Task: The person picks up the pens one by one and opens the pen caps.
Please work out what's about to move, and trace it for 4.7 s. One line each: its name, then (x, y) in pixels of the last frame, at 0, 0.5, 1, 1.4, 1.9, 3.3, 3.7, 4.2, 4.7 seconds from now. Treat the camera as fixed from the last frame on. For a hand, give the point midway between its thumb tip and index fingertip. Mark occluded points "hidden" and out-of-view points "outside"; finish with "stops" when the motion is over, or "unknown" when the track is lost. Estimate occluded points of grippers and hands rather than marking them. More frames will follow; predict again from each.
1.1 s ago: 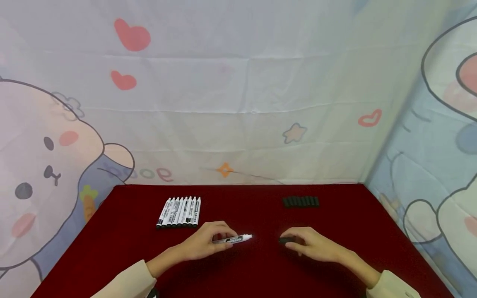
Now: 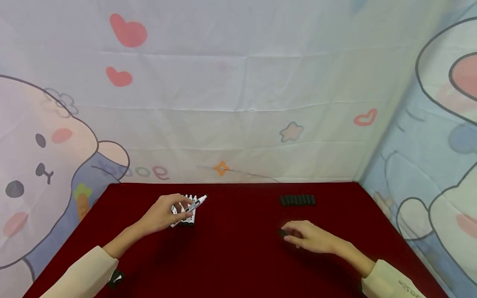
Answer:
white marker pen: (189, 209) (175, 198) (162, 198) (152, 204) (154, 209) stops
black pen cap: (283, 233) (284, 234) (283, 233) (283, 236) (283, 238) (283, 240) (285, 234) (297, 222) (305, 213)
left hand: (194, 207) (181, 197) (169, 195) (159, 196) (161, 201) (160, 202) (164, 200) (181, 203) (203, 210)
right hand: (279, 231) (280, 231) (279, 231) (278, 233) (278, 234) (278, 236) (280, 232) (291, 219) (299, 212)

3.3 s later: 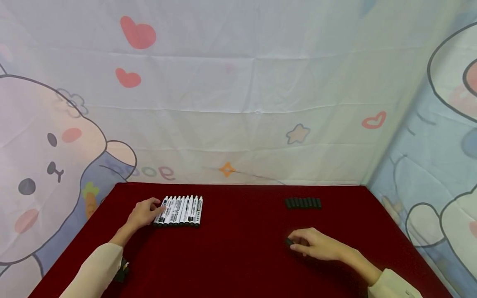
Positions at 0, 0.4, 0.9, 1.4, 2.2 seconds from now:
black pen cap: (289, 243) (291, 236) (303, 225) (312, 216) hidden
left hand: (166, 202) (170, 200) (187, 204) (209, 211) unknown
right hand: (284, 238) (286, 234) (297, 222) (305, 215) unknown

